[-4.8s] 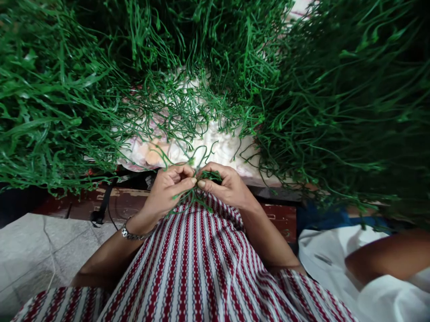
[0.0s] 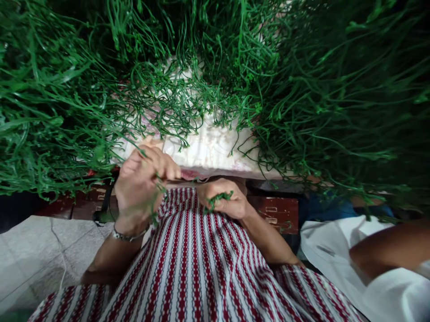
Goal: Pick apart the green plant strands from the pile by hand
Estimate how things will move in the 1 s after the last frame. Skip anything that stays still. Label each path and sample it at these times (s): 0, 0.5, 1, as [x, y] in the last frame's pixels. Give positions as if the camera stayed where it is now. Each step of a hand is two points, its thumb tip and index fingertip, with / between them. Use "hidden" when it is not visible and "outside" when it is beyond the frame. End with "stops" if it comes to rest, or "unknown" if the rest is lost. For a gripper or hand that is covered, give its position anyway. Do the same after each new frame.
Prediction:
long branching green plant strand: [153, 179] [167, 183] [169, 166]
small bunch of green shoot tips: [219, 198] [200, 181] [203, 182]
left hand: [173, 165]/[171, 175] [188, 162]/[191, 165] [191, 158]/[195, 165]
right hand: [213, 198]/[210, 201] [201, 176]/[192, 188] [186, 186]/[200, 190]

